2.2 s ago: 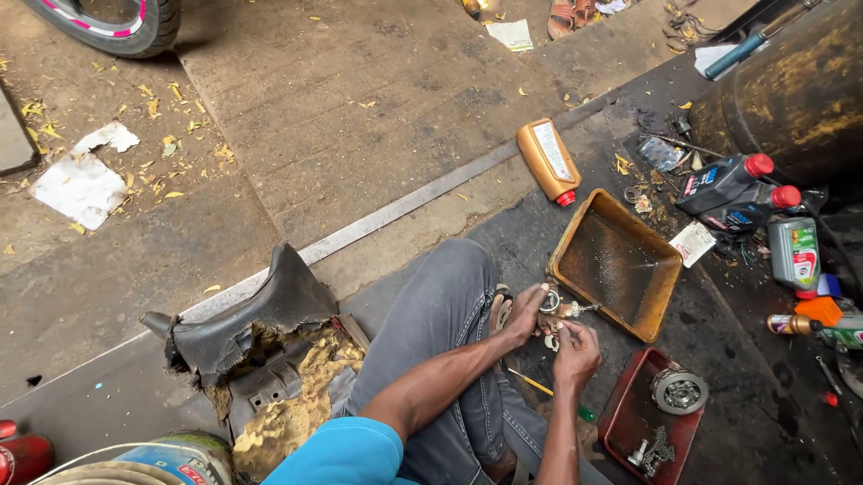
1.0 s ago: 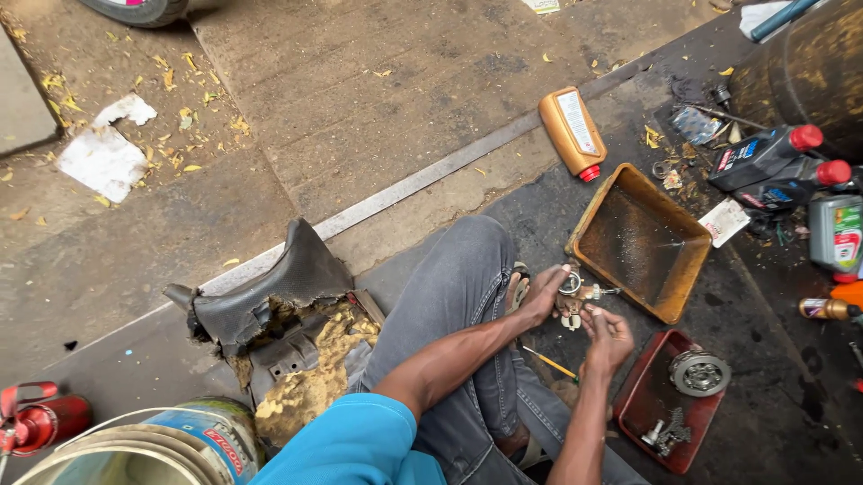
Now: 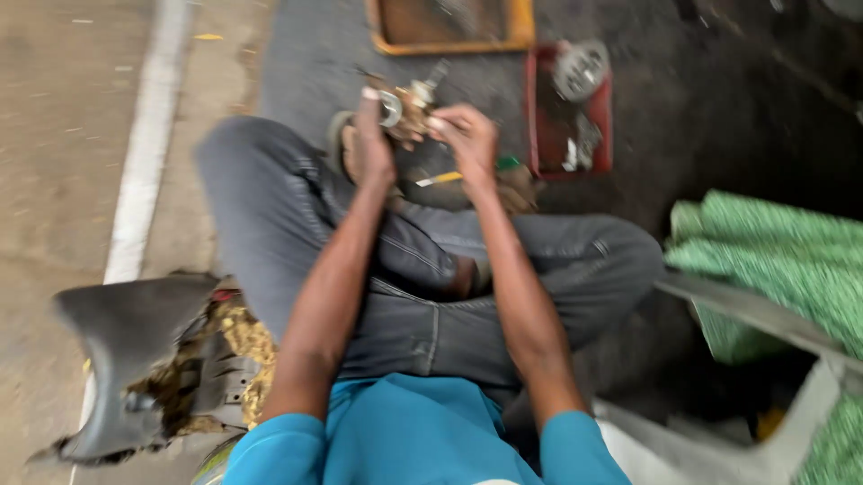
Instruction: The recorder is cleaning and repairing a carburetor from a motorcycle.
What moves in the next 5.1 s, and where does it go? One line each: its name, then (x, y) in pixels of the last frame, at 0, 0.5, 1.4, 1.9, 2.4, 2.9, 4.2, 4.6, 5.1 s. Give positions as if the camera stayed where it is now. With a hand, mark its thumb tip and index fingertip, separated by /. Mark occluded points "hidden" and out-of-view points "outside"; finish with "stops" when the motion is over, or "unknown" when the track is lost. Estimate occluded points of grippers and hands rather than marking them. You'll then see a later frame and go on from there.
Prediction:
left hand: (366, 91)/(403, 101) (349, 86)/(385, 91) (354, 92)/(386, 97) (356, 94)/(387, 97) (357, 96)/(387, 97) (356, 94)/(389, 93) (355, 96)/(391, 97) stops
right hand: (435, 120)/(436, 114) (415, 115)/(417, 111) (417, 121)/(418, 119) (420, 121)/(421, 124) (417, 123)/(418, 119) (423, 121)/(425, 117) (421, 126)/(418, 118) (430, 120)/(427, 118) (421, 124)/(421, 117)

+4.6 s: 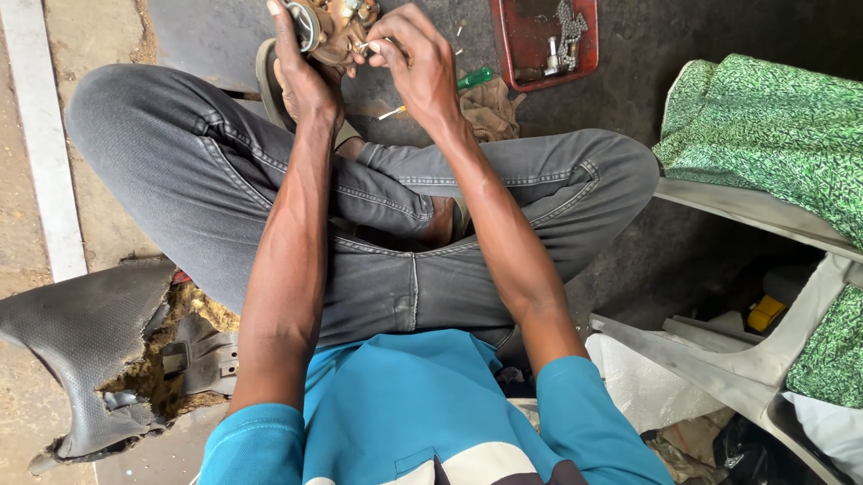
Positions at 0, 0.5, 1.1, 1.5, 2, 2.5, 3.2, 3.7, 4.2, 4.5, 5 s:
short brass jet: (363, 48) (357, 49) (359, 49) (363, 41) (368, 32) (359, 43) (359, 44) (360, 46) (366, 36) (366, 44) hidden
left hand: (269, 12)/(330, 13) (277, 19)/(330, 18) (276, 18)/(328, 15) (278, 23)/(321, 3) (277, 24)/(336, 5) (277, 25)/(325, 5) (278, 23)/(328, 3) (279, 26)/(325, 5) (276, 22)/(330, 3) (281, 22)/(336, 7) (283, 15)/outside
right hand: (378, 37)/(373, 34) (368, 44)/(366, 34) (366, 47)/(370, 45) (361, 46)/(367, 44) (379, 36)/(384, 36) (364, 46)/(367, 38) (366, 48)/(367, 40) (370, 44)/(368, 37) (380, 31)/(377, 25) (376, 37)/(376, 30) (383, 35)/(373, 26)

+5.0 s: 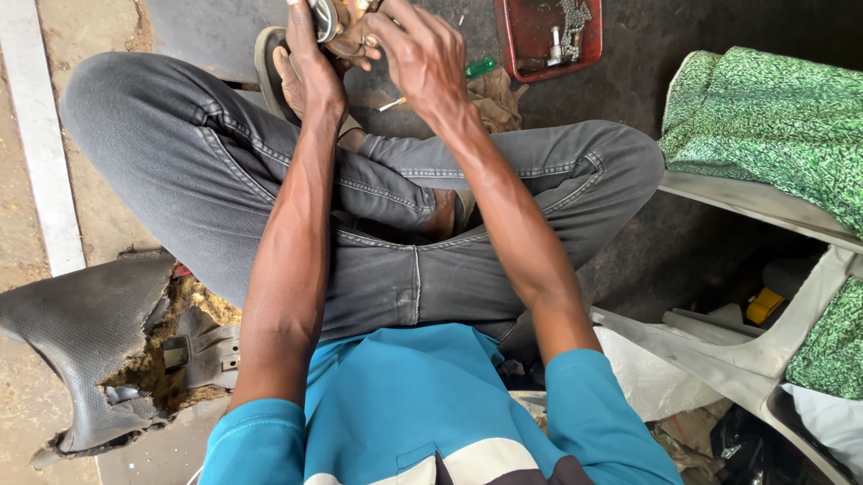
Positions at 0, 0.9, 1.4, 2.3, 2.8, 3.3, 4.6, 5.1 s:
short brass jet: hidden hidden (372, 24) (363, 30) (358, 33) (356, 32) (359, 36) hidden
right hand: (383, 28)/(373, 19) (374, 38)/(376, 30) (389, 36)/(385, 26) (372, 32)/(369, 29) (371, 34)/(372, 30) (366, 34)/(371, 24) (368, 36)/(373, 30) (389, 39)/(392, 43)

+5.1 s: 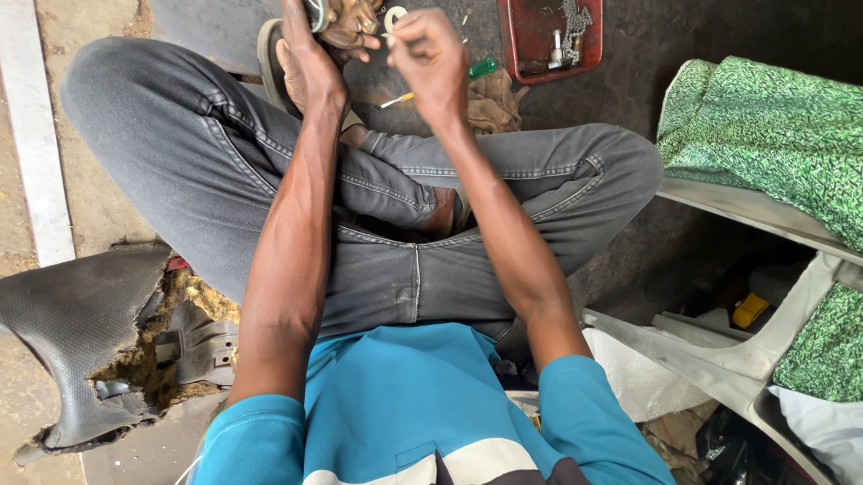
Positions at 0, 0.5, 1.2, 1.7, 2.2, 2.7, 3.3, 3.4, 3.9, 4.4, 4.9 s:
metal carburetor: (341, 18) (319, 18) (320, 15) outside outside outside outside outside (332, 9) stops
left hand: (276, 2)/outside outside outside (242, 4)/outside outside outside outside outside (260, 2)/outside stops
right hand: (394, 37)/(397, 41) (444, 2)/outside (443, 7)/(442, 12) (434, 29)/(428, 22) (380, 30)/(380, 25) (363, 40)/(367, 32) (382, 20)/(382, 6) (400, 3)/outside (371, 24)/(370, 5) (358, 28)/(361, 12) (352, 30)/(355, 14)

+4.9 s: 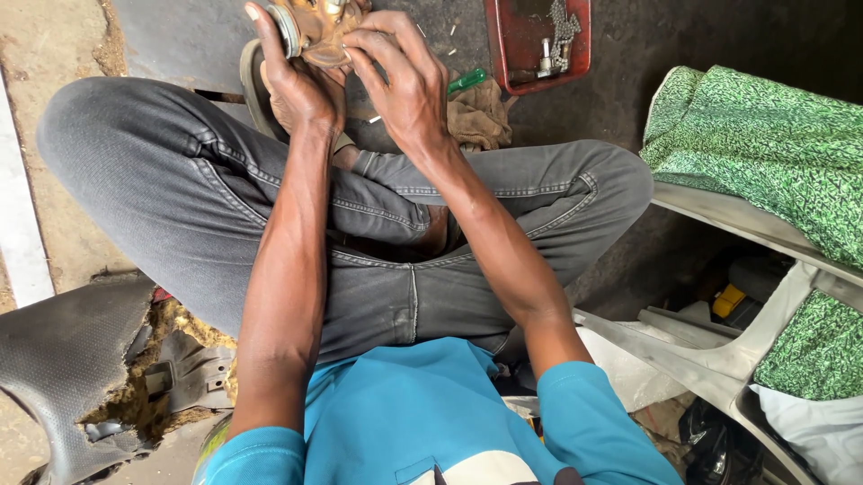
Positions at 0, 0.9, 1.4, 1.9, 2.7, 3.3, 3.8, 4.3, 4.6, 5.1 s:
metal carburetor: (322, 27) (311, 24) (314, 19) (306, 14) (299, 27) (297, 31) (299, 23) (293, 13) (297, 17) (300, 18)
slender brass jet tube: hidden hidden hidden (364, 61) (479, 87) (562, 210) hidden hidden hidden hidden
left hand: (246, 22)/outside (225, 23)/outside (234, 26)/outside (230, 17)/outside (218, 24)/outside (219, 27)/(292, 1) (223, 16)/outside (219, 12)/outside (221, 14)/outside (226, 15)/(298, 3)
right hand: (350, 50)/(353, 35) (384, 47)/(382, 38) (373, 55)/(364, 38) (370, 60)/(372, 51) (481, 100)/(479, 76) (579, 247)/(542, 212) outside outside outside outside

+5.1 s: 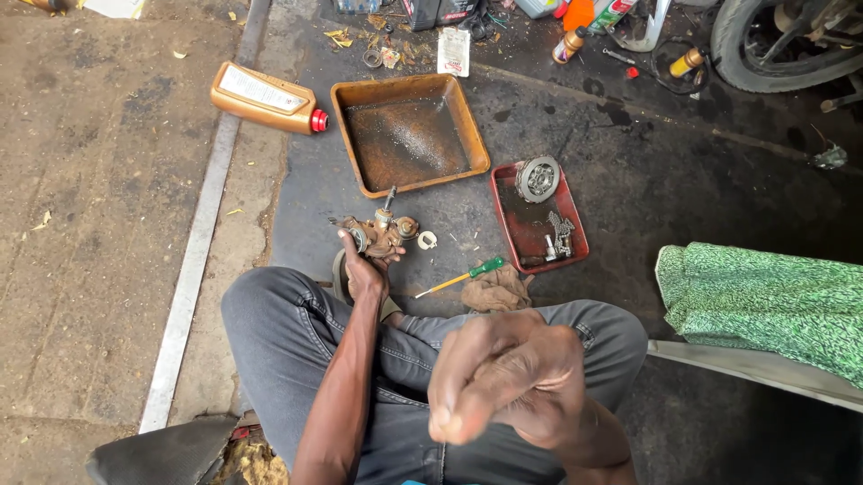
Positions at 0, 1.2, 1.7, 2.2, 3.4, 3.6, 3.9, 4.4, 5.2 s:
slender brass jet tube: hidden hidden (458, 293) (450, 306) (439, 254) (418, 245) (405, 248) stops
right hand: (472, 427)/(465, 430) (471, 350)/(459, 352) (474, 321)/(466, 301) (463, 328)/(459, 313) (450, 253)/(444, 240) (429, 246)/(426, 236) (415, 250)/(413, 242) (407, 252)/(408, 245) (405, 252)/(407, 244)

